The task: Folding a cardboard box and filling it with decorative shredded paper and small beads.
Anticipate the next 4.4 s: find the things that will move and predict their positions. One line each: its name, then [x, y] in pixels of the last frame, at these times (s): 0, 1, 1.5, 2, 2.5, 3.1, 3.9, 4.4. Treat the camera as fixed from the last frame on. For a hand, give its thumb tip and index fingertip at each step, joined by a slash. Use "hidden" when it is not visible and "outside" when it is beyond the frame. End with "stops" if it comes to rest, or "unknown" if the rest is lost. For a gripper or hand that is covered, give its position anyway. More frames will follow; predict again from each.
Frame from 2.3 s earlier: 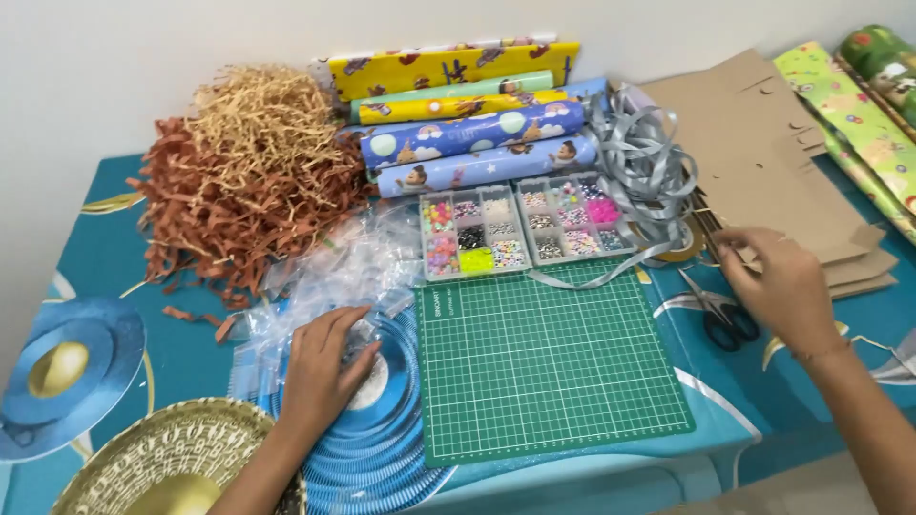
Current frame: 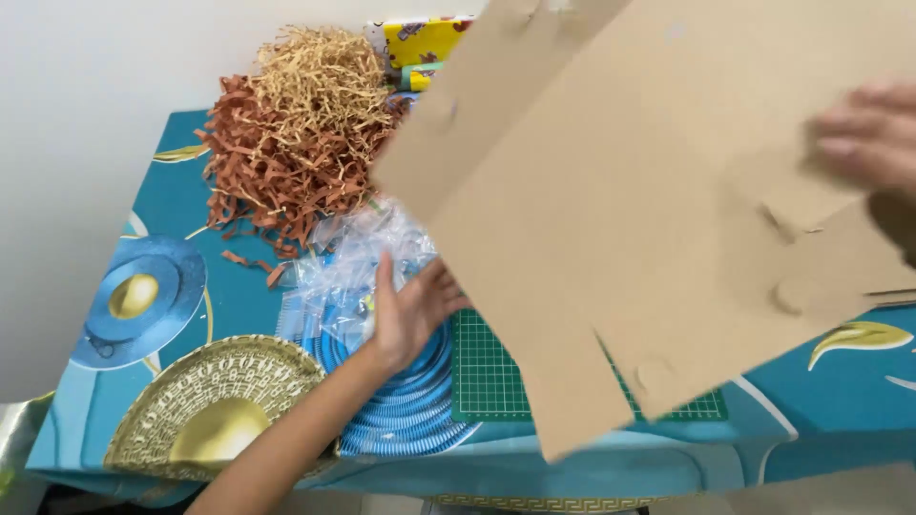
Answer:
brown cardboard box: [644, 200] [569, 341] [573, 268] [563, 287] [561, 286] [555, 285] [545, 259] [543, 256]
left hand: [383, 253]/[472, 251] [484, 312]/[484, 288] [495, 260]/[488, 212] [455, 278]/[446, 250] [549, 439]/[531, 420] [631, 404]/[612, 410] [629, 315]/[606, 333] [624, 314]/[607, 335]
right hand: [834, 174]/[828, 144] [646, 259]/[609, 263] [632, 190]/[607, 195] [726, 247]/[715, 236] [705, 400]/[680, 367] [680, 375]/[647, 333] [644, 348]/[638, 337] [641, 341]/[634, 338]

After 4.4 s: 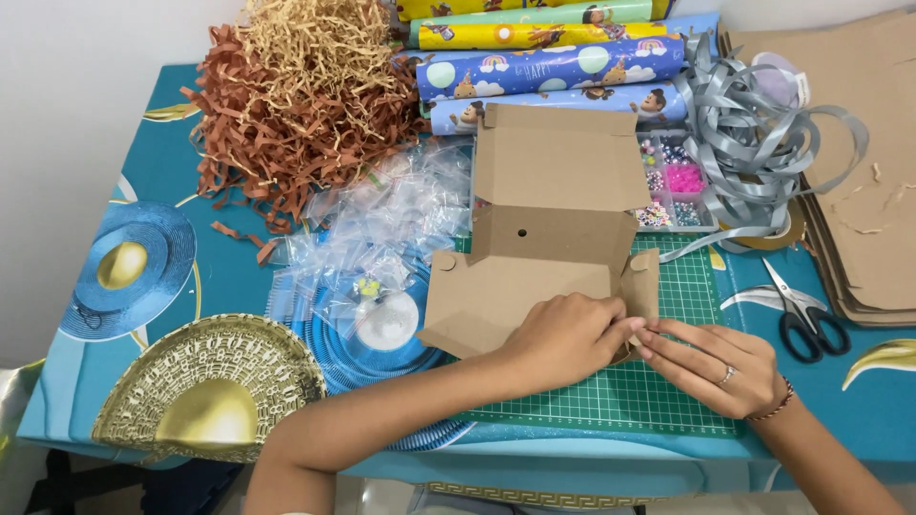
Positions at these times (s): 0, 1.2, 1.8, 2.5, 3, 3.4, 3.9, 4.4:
left hand: [635, 322]/[615, 341] [634, 357]/[621, 336] [633, 357]/[626, 323] [625, 348]/[631, 339] [613, 337]/[601, 347] [611, 314]/[601, 330] [615, 315]/[601, 335] [622, 317]/[604, 340]
right hand: [651, 353]/[644, 349] [651, 355]/[642, 351] [651, 353]/[642, 350] [643, 349]/[641, 348] [643, 353]/[639, 342] [632, 347]/[629, 343] [642, 343]/[639, 346] [646, 357]/[640, 357]

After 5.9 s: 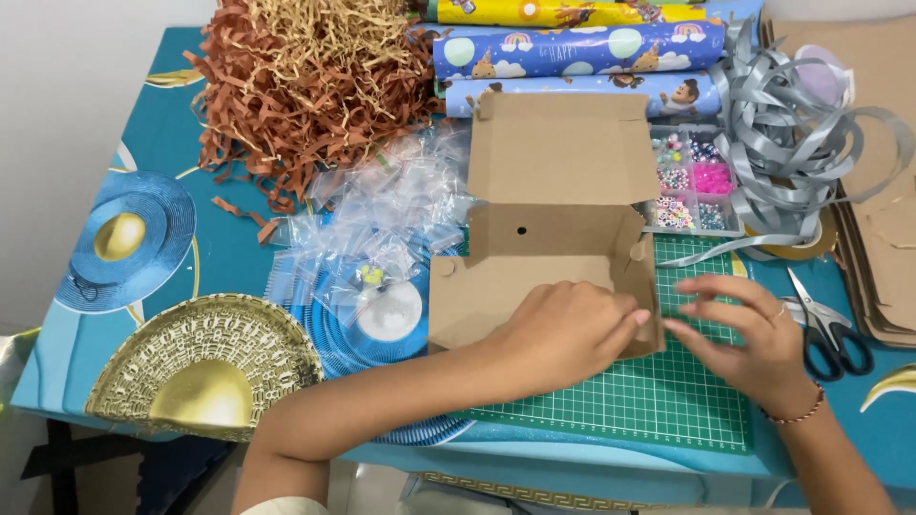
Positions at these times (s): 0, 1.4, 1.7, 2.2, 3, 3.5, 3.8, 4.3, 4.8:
brown cardboard box: [552, 243] [567, 290] [565, 292] [564, 293] [555, 294] [555, 293] [553, 288] [549, 293] [559, 293]
left hand: [642, 319]/[612, 341] [645, 285]/[616, 306] [647, 284]/[620, 304] [643, 287]/[615, 305] [646, 296]/[618, 305] [634, 291]/[623, 306] [635, 303]/[629, 290] [636, 323]/[680, 261] [572, 286]/[603, 266]
right hand: [664, 334]/[691, 309] [673, 303]/[663, 296] [673, 307]/[663, 298] [671, 305]/[659, 294] [659, 322]/[652, 310] [658, 311]/[676, 314] [654, 309]/[669, 311] [649, 311]/[664, 329] [674, 307]/[651, 300]

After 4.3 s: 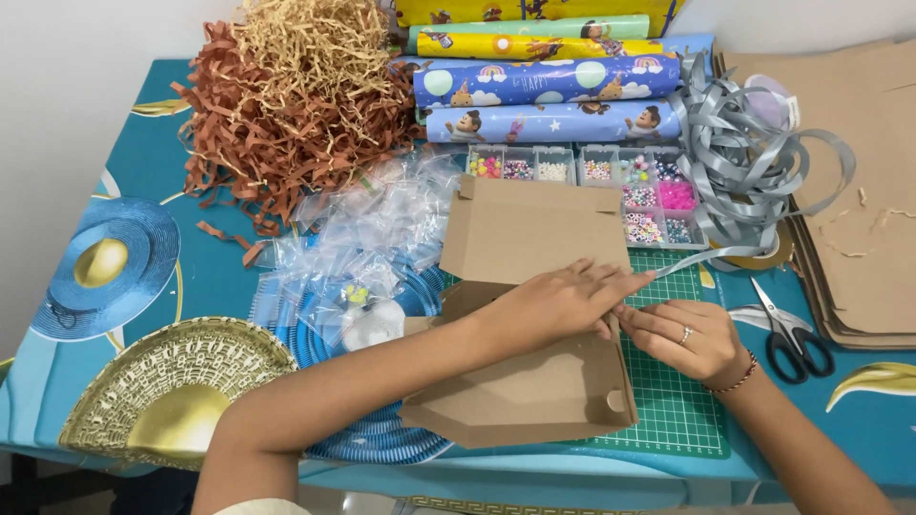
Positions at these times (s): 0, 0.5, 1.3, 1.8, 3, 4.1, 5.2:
brown cardboard box: [527, 309] [535, 308] [529, 306] [520, 310] [455, 328] stops
left hand: [610, 335]/[646, 274] [545, 301]/[573, 281] [434, 298]/[483, 298] [453, 328]/[460, 316] [529, 364]/[542, 366] [528, 394]/[574, 386] [569, 416]/[571, 390]
right hand: [621, 322]/[636, 339] [644, 319]/[623, 312] [628, 309]/[605, 309] [540, 489]/[534, 401] [561, 457]/[548, 436] [570, 410]/[574, 406] [588, 410]/[585, 409]

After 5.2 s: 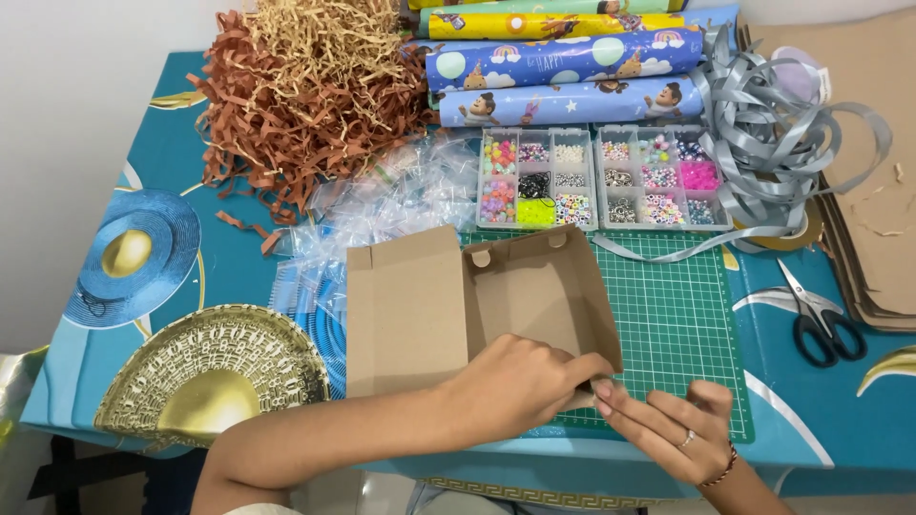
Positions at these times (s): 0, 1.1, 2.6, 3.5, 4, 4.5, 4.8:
brown cardboard box: [479, 315] [480, 308] [493, 317] [496, 319] [486, 333] stops
left hand: [594, 398]/[595, 373] [493, 395]/[480, 393] [492, 378]/[519, 387] [567, 393]/[567, 378] [510, 477]/[502, 496] [507, 472]/[493, 410] [480, 422]/[443, 363]
right hand: [613, 393]/[609, 392] [614, 380]/[610, 358] [562, 381]/[565, 396] [566, 377]/[574, 365] [551, 401]/[533, 378] [512, 407]/[513, 405] [503, 434]/[499, 414]

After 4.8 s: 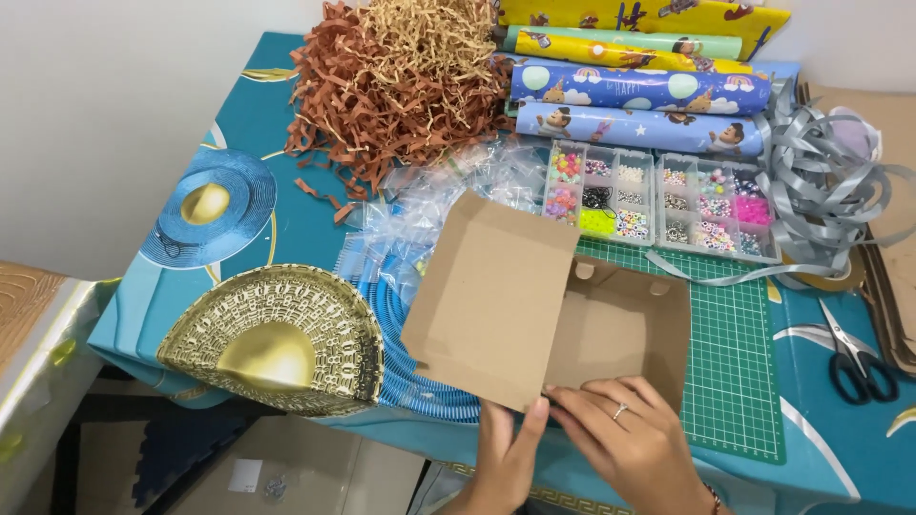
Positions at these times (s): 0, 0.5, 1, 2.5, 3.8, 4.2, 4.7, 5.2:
brown cardboard box: [551, 318] [602, 280] [656, 276] [599, 293] [601, 290] [602, 291] [602, 293] [619, 299]
left hand: [540, 397]/[504, 341] [513, 265]/[521, 234] [609, 254]/[569, 184] [632, 365]/[635, 370] [670, 404]/[651, 336] [679, 432]/[670, 342] [661, 391]/[666, 334] [554, 336]/[570, 328]
right hand: [557, 413]/[556, 394] [728, 288]/[754, 250] [768, 237]/[810, 222] [676, 366]/[685, 360] [664, 358]/[666, 357] [666, 351]/[671, 356] [667, 350]/[685, 316] [736, 308]/[748, 272]

